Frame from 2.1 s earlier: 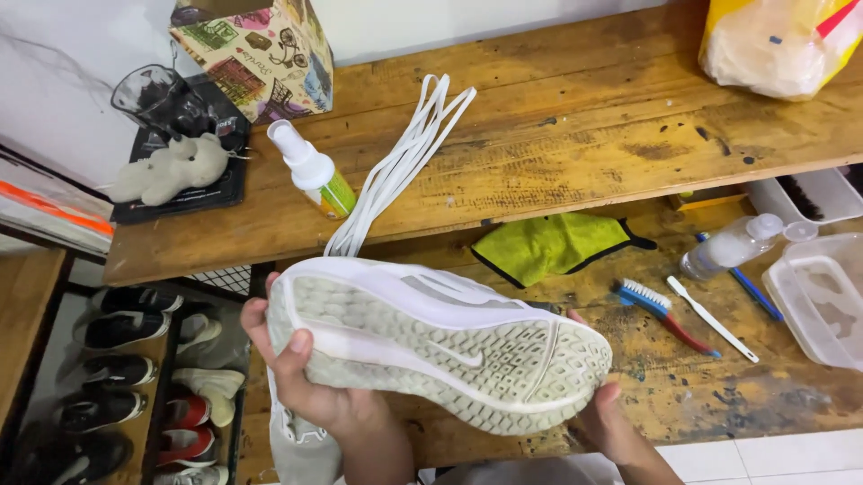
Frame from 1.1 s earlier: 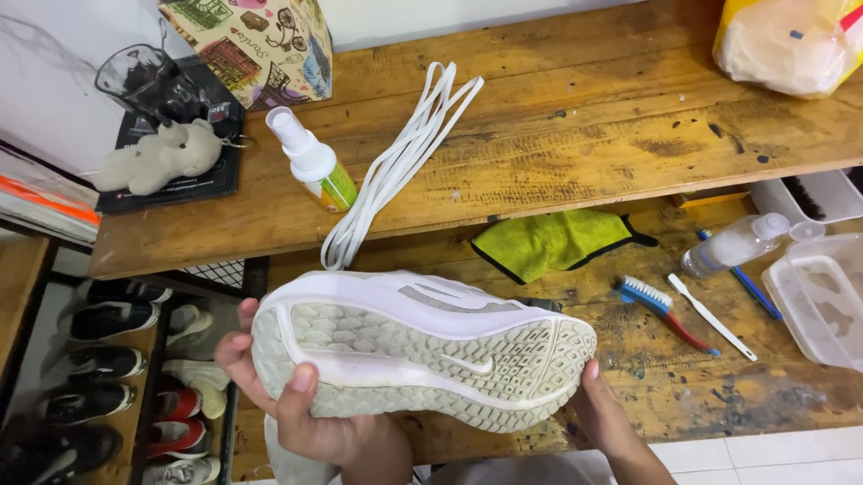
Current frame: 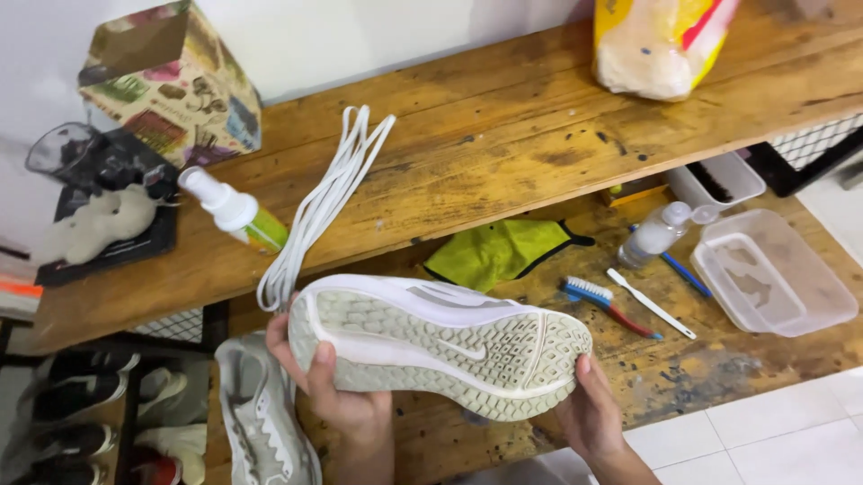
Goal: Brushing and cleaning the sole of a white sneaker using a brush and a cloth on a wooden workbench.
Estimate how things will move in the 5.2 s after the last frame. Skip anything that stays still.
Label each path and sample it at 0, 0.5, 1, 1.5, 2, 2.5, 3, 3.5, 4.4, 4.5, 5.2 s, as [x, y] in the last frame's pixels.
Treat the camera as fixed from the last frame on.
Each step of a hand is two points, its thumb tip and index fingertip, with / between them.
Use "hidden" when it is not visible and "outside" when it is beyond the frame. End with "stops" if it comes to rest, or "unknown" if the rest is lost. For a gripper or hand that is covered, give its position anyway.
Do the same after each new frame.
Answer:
white sneaker: [440, 345] [446, 350] [442, 327] [454, 318] [479, 311] [459, 318] [472, 322] [471, 323] [479, 319] [480, 319] [459, 326]
blue and red scrub brush: [607, 306] [607, 306] [607, 300] [787, 287] [815, 305] [831, 287] [697, 282] [512, 343] [505, 357] [514, 341] [545, 324]
left hand: [326, 355]/[283, 323] [450, 372]/[433, 344] [441, 346]/[453, 317] [448, 333]/[448, 294] [489, 338]/[456, 275] [460, 331]/[444, 276] [478, 333]/[437, 271] [494, 338]/[435, 270] [502, 329]/[447, 268] [500, 328]/[445, 268] [478, 332]/[418, 283]
right hand: [582, 360]/[555, 334] [548, 393]/[538, 372] [606, 319]/[615, 307] [774, 298]/[802, 286] [819, 307]/[836, 310] [838, 295]/[856, 298] [726, 286]/[714, 283] [505, 307]/[527, 317] [498, 320]/[518, 326] [504, 315]/[527, 322] [552, 290]/[567, 311]

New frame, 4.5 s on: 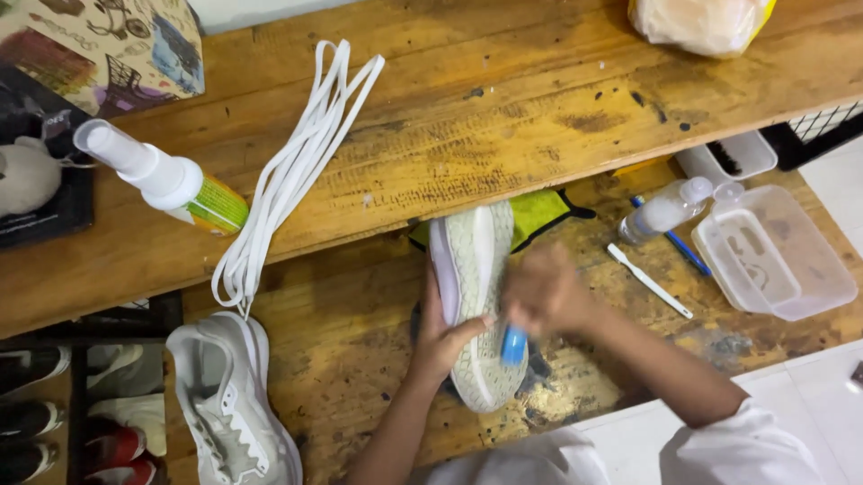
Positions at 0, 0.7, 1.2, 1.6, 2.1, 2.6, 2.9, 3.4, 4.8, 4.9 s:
white sneaker: [476, 304] [454, 313] [406, 346] [406, 359] [403, 360] [410, 365] [409, 362] [410, 362] [404, 367] [411, 363]
blue and red scrub brush: [516, 331] [546, 309] [526, 338] [507, 340] [494, 373] [517, 308] [518, 300] [511, 322] [488, 362] [507, 311]
left hand: [500, 316]/[437, 246] [477, 322]/[405, 263] [430, 360]/[365, 336] [433, 362]/[365, 352] [434, 362]/[365, 353] [438, 367]/[369, 359] [438, 366]/[375, 356] stops
right hand: [505, 303]/[528, 308] [554, 272]/[567, 294] [539, 298]/[540, 312] [513, 300]/[519, 319] [505, 307]/[511, 324] [523, 271]/[530, 291] [524, 267]/[530, 286] [510, 284]/[520, 302] [502, 299]/[491, 318] [516, 276]/[520, 296]

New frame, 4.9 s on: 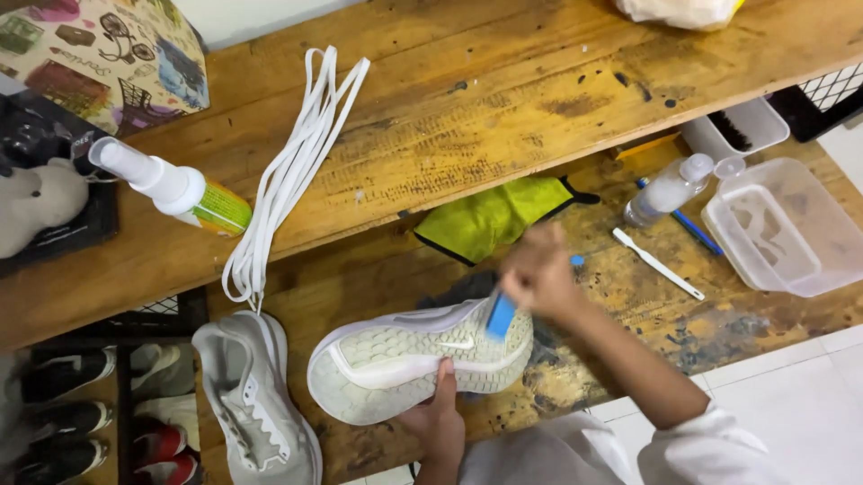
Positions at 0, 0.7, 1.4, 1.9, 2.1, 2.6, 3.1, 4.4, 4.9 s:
white sneaker: [418, 358] [418, 364] [417, 362] [421, 363] [419, 365] [419, 363] [422, 362] [415, 314] [424, 315]
blue and red scrub brush: [506, 304] [506, 308] [496, 351] [516, 283] [494, 336] [491, 324] [507, 286] [502, 355] [508, 343]
left hand: [446, 364]/[384, 358] [449, 362]/[393, 359] [450, 362]/[396, 365] [453, 363]/[392, 359] [454, 365]/[394, 363] [457, 365]/[398, 357] [455, 362]/[397, 357] [441, 330]/[369, 286] [452, 331]/[375, 283]
right hand: [514, 269]/[519, 289] [513, 268]/[522, 284] [505, 284]/[512, 291] [527, 259]/[525, 273] [504, 288]/[506, 306] [503, 269]/[504, 290] [513, 255]/[512, 274] [481, 323]/[502, 323] [489, 319]/[514, 320]

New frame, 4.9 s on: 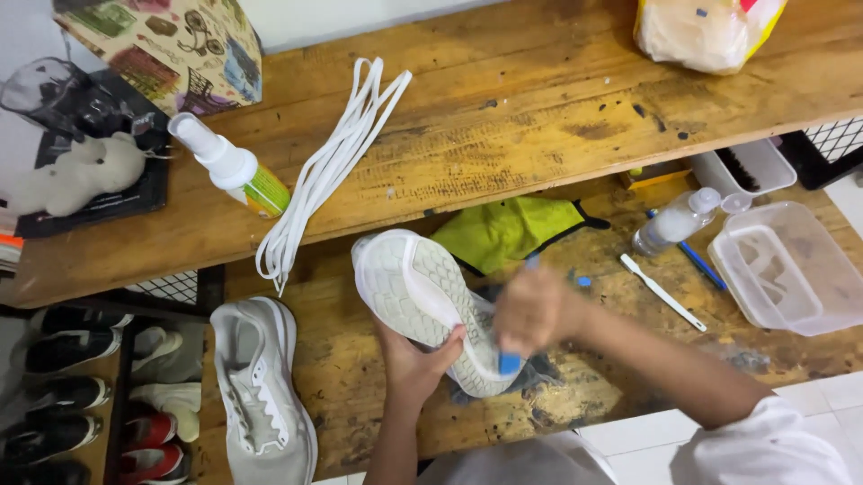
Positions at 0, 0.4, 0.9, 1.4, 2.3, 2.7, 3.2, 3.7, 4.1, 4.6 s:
white sneaker: [434, 310] [434, 317] [443, 327] [450, 328] [456, 320] stops
blue and red scrub brush: [512, 344] [523, 326] [511, 342] [493, 373] [496, 387] [501, 358] [497, 395] [500, 345] [489, 401] [480, 364]
left hand: [460, 328]/[391, 275] [443, 328]/[397, 273] [451, 327]/[411, 266] [453, 328]/[405, 266] [466, 327]/[425, 269] [469, 328]/[425, 262] [470, 329]/[433, 267] [468, 329]/[433, 274] [466, 328]/[427, 268] [468, 329]/[422, 276]
right hand: [497, 318]/[520, 322] [512, 296]/[540, 302] [498, 307]/[524, 315] [482, 328]/[504, 337] [490, 364]/[502, 365] [479, 348]/[501, 344] [499, 359]/[502, 371] [492, 315]/[509, 322] [476, 363]/[496, 365] [478, 307]/[496, 317]

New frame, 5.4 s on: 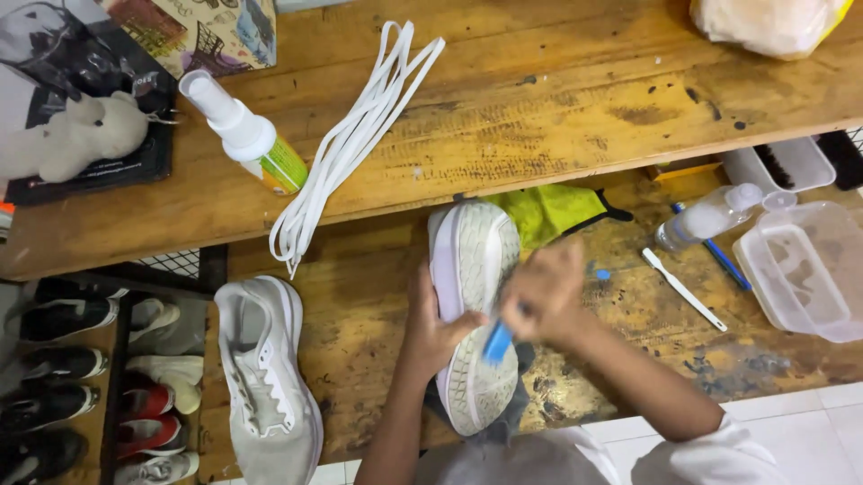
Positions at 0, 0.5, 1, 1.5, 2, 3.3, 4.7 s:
white sneaker: [475, 314] [477, 317] [475, 317] [476, 315] [473, 316] [473, 318] [354, 366]
blue and red scrub brush: [503, 330] [542, 284] [521, 315] [531, 292] [517, 345] [512, 354] [592, 270]
grey cloth: [514, 404] [514, 404] [514, 404] [514, 404] [514, 404] [514, 404] [456, 365]
left hand: [487, 323]/[437, 260] [487, 314]/[438, 257] [483, 313]/[443, 258] [489, 310]/[445, 254] [487, 311]/[440, 256] [489, 309]/[443, 256] [339, 380]/[269, 345]
right hand: [508, 283]/[521, 295] [536, 247]/[551, 265] [517, 275]/[537, 290] [524, 270]/[536, 282] [509, 311]/[525, 322] [517, 310]/[525, 326] [460, 396]/[453, 339]

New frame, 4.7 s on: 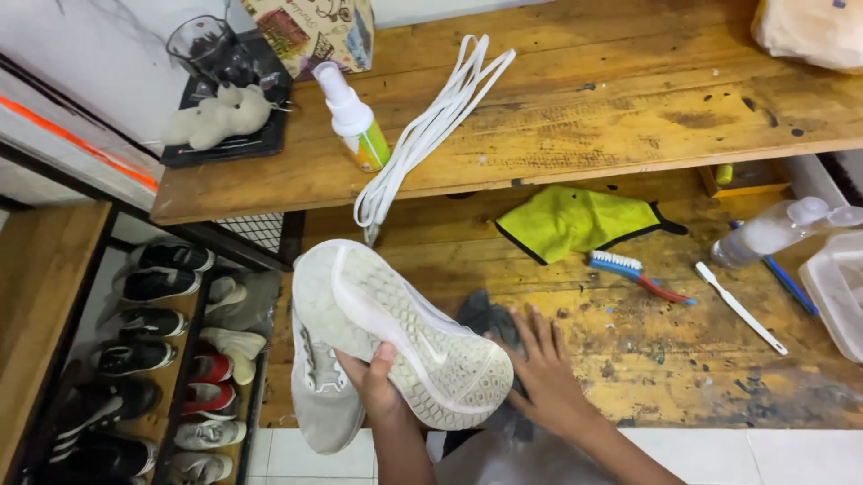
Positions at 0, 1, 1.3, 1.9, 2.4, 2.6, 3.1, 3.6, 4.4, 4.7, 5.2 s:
white sneaker: [402, 337] [383, 343] [382, 341] [423, 307] [422, 319] [423, 330] [436, 320] [434, 318] [438, 327] stops
grey cloth: [496, 337] [499, 360] [504, 308] [510, 328] [509, 332] [500, 326] [522, 335] [532, 294] [527, 314] stops
left hand: [388, 344]/[331, 310] [372, 358]/[311, 330] [374, 355]/[314, 329] [448, 328]/[379, 302] [444, 339]/[373, 316] [448, 352]/[378, 334] [469, 354]/[383, 318] [469, 351]/[380, 323] [477, 359]/[389, 319] stops
right hand: [494, 386]/[493, 329] [464, 327]/[475, 324] [538, 276]/[535, 265] [474, 339]/[489, 322] [489, 343]/[508, 336] [479, 349]/[494, 341] [530, 335]/[530, 336] [520, 364]/[523, 305] [504, 352]/[503, 312] [530, 342]/[531, 320] [522, 359]/[521, 349]

